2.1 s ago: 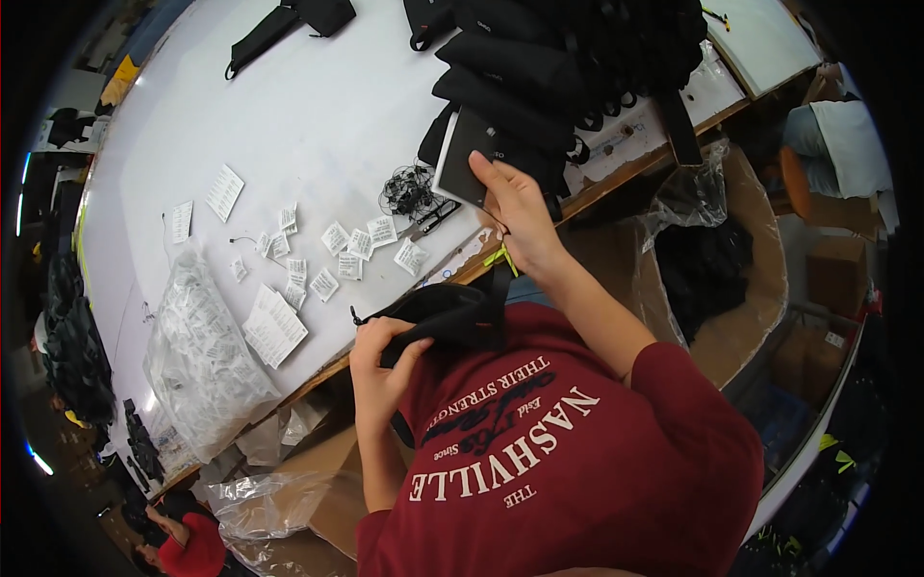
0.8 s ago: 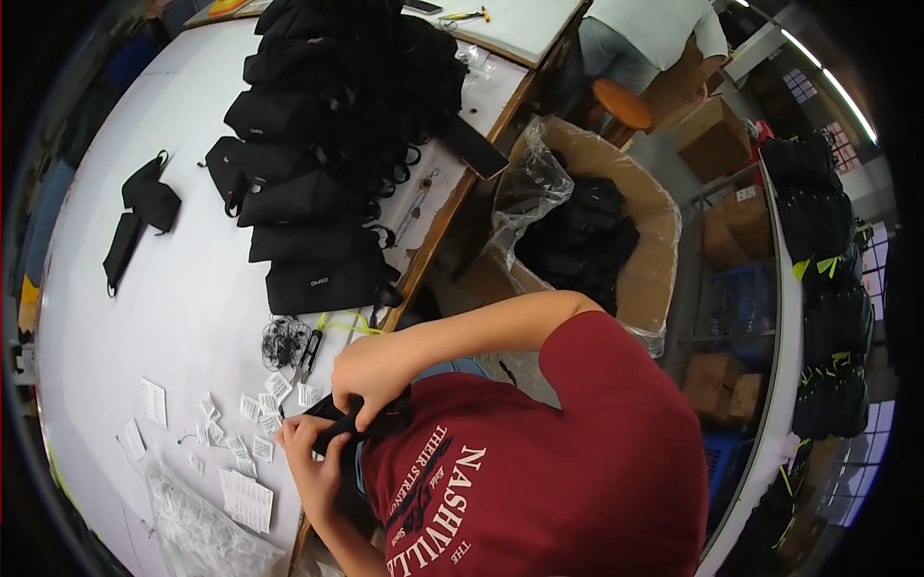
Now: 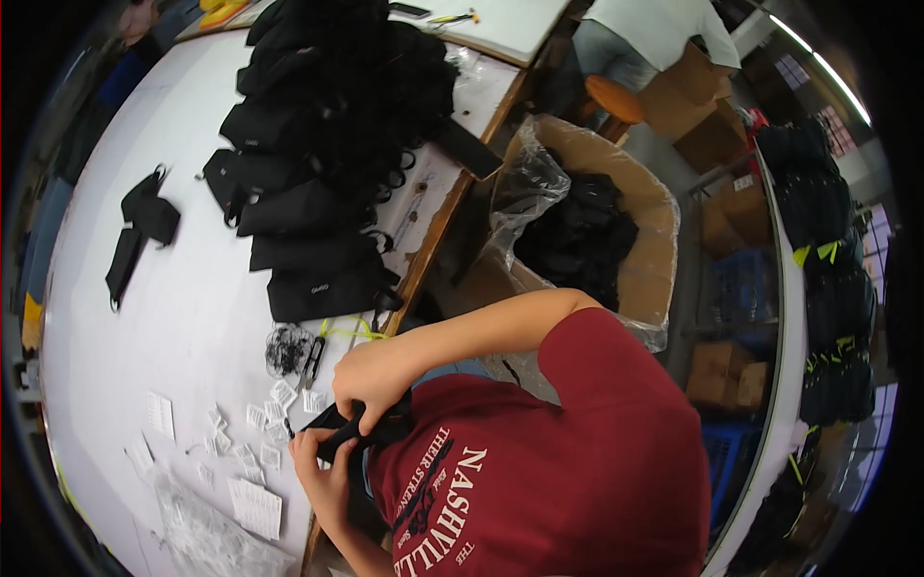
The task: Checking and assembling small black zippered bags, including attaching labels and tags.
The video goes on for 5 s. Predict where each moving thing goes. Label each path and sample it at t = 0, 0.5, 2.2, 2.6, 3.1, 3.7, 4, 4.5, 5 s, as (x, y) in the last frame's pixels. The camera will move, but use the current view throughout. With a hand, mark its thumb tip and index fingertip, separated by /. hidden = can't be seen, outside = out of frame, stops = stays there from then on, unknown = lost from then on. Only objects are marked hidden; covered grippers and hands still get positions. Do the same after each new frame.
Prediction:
black zippered pouch: (351, 427) (379, 408) (370, 422) (350, 440) (291, 451) (244, 447) (243, 437) (264, 405) (265, 399)
left hand: (351, 443)/(334, 441) (340, 431)/(329, 425) (271, 415)/(273, 389) (278, 410)/(275, 390) (232, 424)/(235, 407) (244, 476)/(253, 422) (254, 450)/(265, 427) (276, 433)/(280, 411) (266, 427)/(271, 408)
right hand: (371, 431)/(363, 418) (384, 421)/(385, 408) (285, 387)/(282, 375) (288, 396)/(288, 381) (336, 462)/(330, 458) (306, 452)/(304, 443) (315, 443)/(308, 436) (292, 418)/(288, 408) (323, 441)/(321, 434)

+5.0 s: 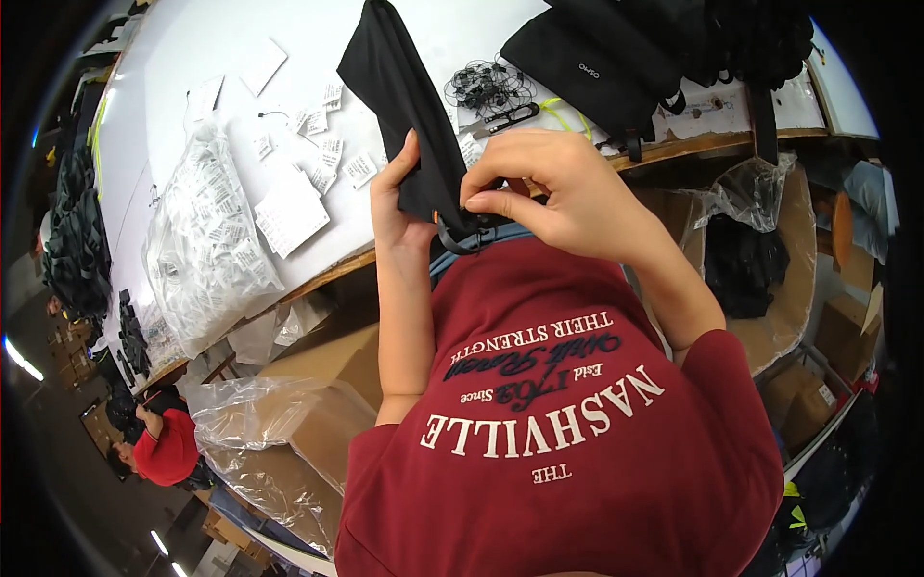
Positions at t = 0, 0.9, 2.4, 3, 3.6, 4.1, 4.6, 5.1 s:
black zippered pouch: (407, 115) (450, 175) (521, 174) outside outside stops
black and white hang tag: (292, 212) (292, 212) (292, 212) (292, 212) (273, 204) (398, 229) (398, 211) (348, 217)
left hand: (399, 139)/(426, 124) (408, 190)/(287, 132) (406, 199)/(414, 166) (328, 188)/(288, 182) (299, 193)/(255, 191) (398, 247)/(353, 192) (426, 214)/(428, 192) (373, 217)/(377, 206)
right hand: (483, 204)/(486, 194) (547, 144)/(516, 154) (588, 155)/(577, 123) unknown

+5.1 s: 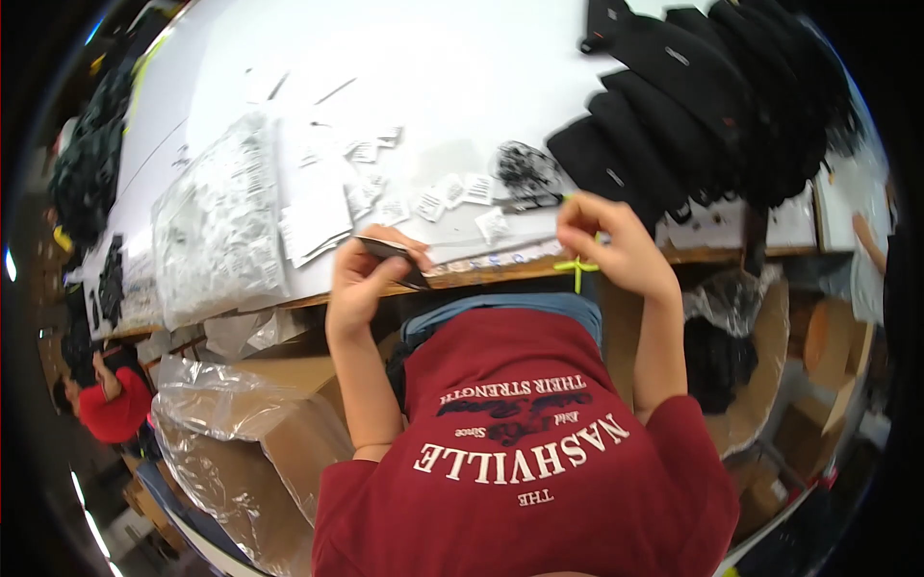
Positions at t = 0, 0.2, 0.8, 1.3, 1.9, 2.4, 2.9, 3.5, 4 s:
black and white hang tag: (393, 260) (469, 273) (471, 265) (480, 247) (448, 259) (460, 260) (461, 305) (510, 208) (502, 263)
black tag string: hidden hidden hidden hidden (489, 227) (481, 247) (473, 265) (518, 193) hidden
left hand: (407, 264)/(413, 255) (486, 285)/(493, 269) (493, 263)/(492, 246) (502, 247)/(494, 235) (473, 259)/(462, 255) (479, 260)/(478, 231) (459, 266)/(468, 267) (523, 95)/(521, 102) (602, 8)/(575, 2)
right hand: (556, 242)/(563, 238) (526, 248)/(514, 228) (508, 257)/(511, 256) (528, 219)/(530, 219) (496, 236)/(504, 235) (499, 234)/(504, 229) (483, 271)/(485, 265) (518, 197)/(517, 205) (522, 250)/(516, 260)

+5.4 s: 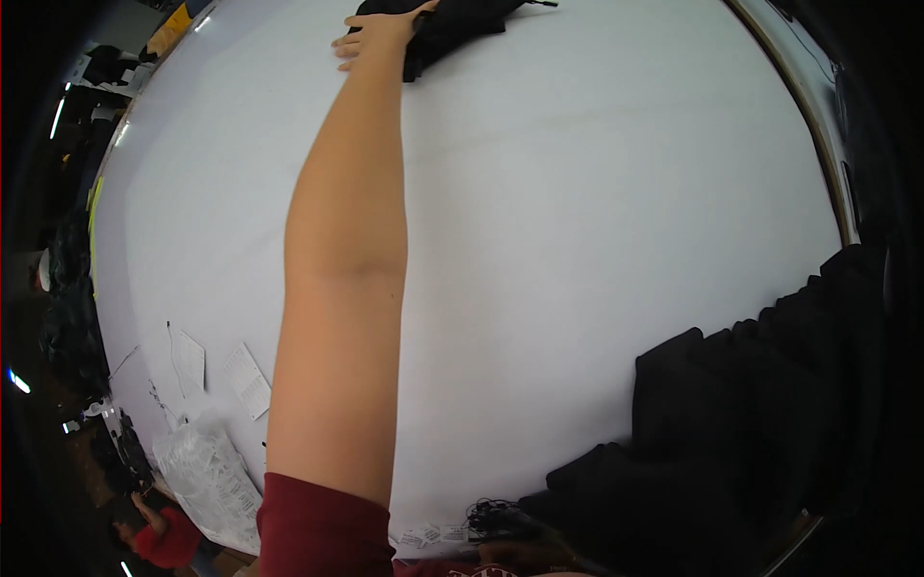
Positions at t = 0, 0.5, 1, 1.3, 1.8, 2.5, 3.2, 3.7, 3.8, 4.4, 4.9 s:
black zippered pouch: (404, 14) (415, 100) (410, 443) (414, 461) (425, 475) (411, 542) (411, 546) (413, 544) (413, 544) (413, 558) (418, 556)
bunch of black zippered pouches: (462, 20) (501, 123) (482, 526) stops
black and white hang tag: hidden (464, 574) (481, 563) outside outside outside hidden hidden hidden hidden outside
black tag string: hidden hidden hidden hidden (457, 531) outside outside outside outside outside outside
left hand: (397, 14)/(355, 28) (422, 132)/(384, 129) (381, 488)/(370, 468) (421, 518)/(415, 515) (443, 532)/(438, 527) outside outside outside outside outside (420, 574)/(417, 570)
right hand: (501, 534)/(500, 534) (490, 561)/(487, 561) (498, 542)/(496, 534) (483, 576)/(482, 568) (470, 540)/(473, 530) outside/(464, 576) outside outside outside outside outside

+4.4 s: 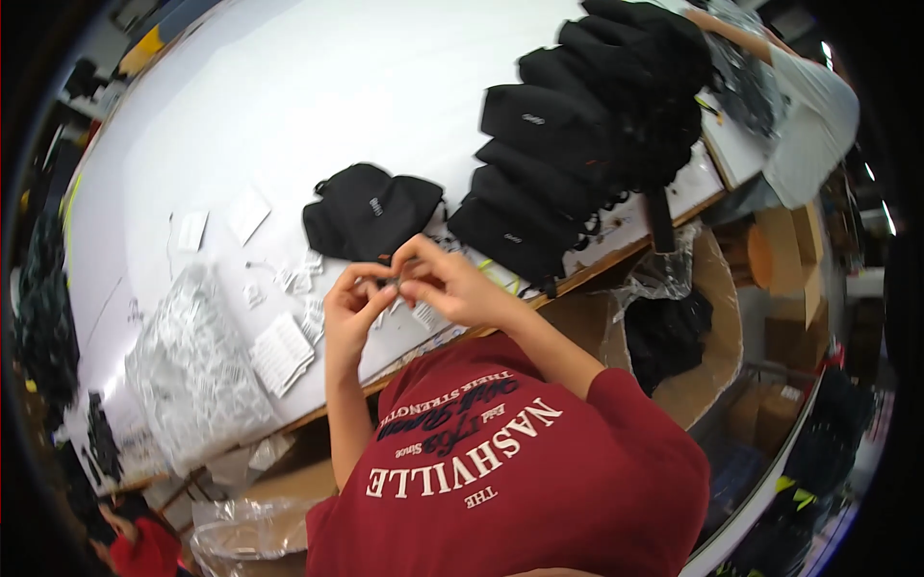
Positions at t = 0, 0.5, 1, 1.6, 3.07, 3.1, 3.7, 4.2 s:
black zippered pouch: (370, 209) (373, 215) (374, 211) (366, 213) (379, 219) (379, 217) (374, 221) (378, 233)
black and white hang tag: hidden (393, 311) (389, 306) (385, 300) (435, 298) stops
left hand: (395, 288)/(391, 278) (379, 294)/(375, 292) (369, 280)/(372, 278) (376, 273)/(379, 272) (418, 301)/(417, 304) (412, 296)/(413, 301) (397, 290)/(401, 289) (407, 312)/(403, 313)
right hand: (406, 288)/(401, 272) (391, 296)/(388, 284) (392, 278)/(392, 268) (397, 275)/(395, 261) (383, 246)/(393, 227) (382, 253)/(390, 236) (413, 283)/(422, 282) (369, 247)/(378, 214)

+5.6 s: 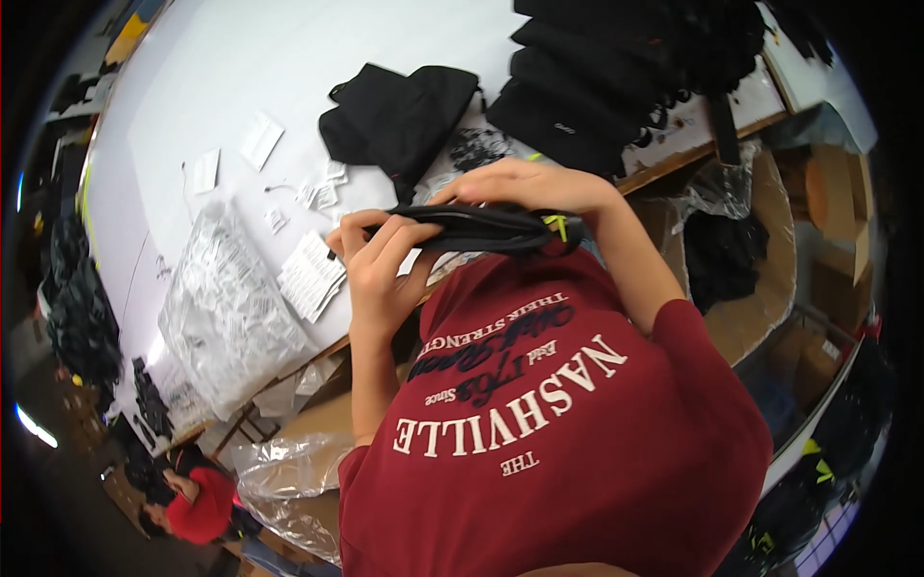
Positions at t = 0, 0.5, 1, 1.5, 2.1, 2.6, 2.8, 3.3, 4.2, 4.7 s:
black zippered pouch: (476, 228) (398, 192) (408, 278) (438, 278) (454, 256) (435, 241) (439, 231) (408, 194) (431, 229) (363, 220)
black and white hang tag: hidden (482, 217) (541, 97) (460, 102) hidden hidden hidden hidden hidden hidden
small white desiccant packet: hidden hidden hidden (335, 250) (335, 250) (346, 243) (350, 241) (398, 207) hidden hidden
left hand: (434, 249)/(431, 229) (388, 231)/(371, 236) (397, 288)/(386, 288) (433, 310)/(419, 301) (436, 263)/(431, 252) (370, 256)/(358, 241) (367, 244)/(354, 238) (379, 209)/(327, 178) (361, 170)/(372, 145) (292, 170)/(305, 152)
right hand: (461, 188)/(437, 208) (475, 233)/(455, 203) (545, 101)/(541, 109) (476, 88)/(470, 112) (483, 272)/(491, 249) (479, 262)/(474, 247) (482, 252)/(483, 240) (478, 224)/(473, 211) (397, 144)/(396, 119) (407, 240)/(401, 231)

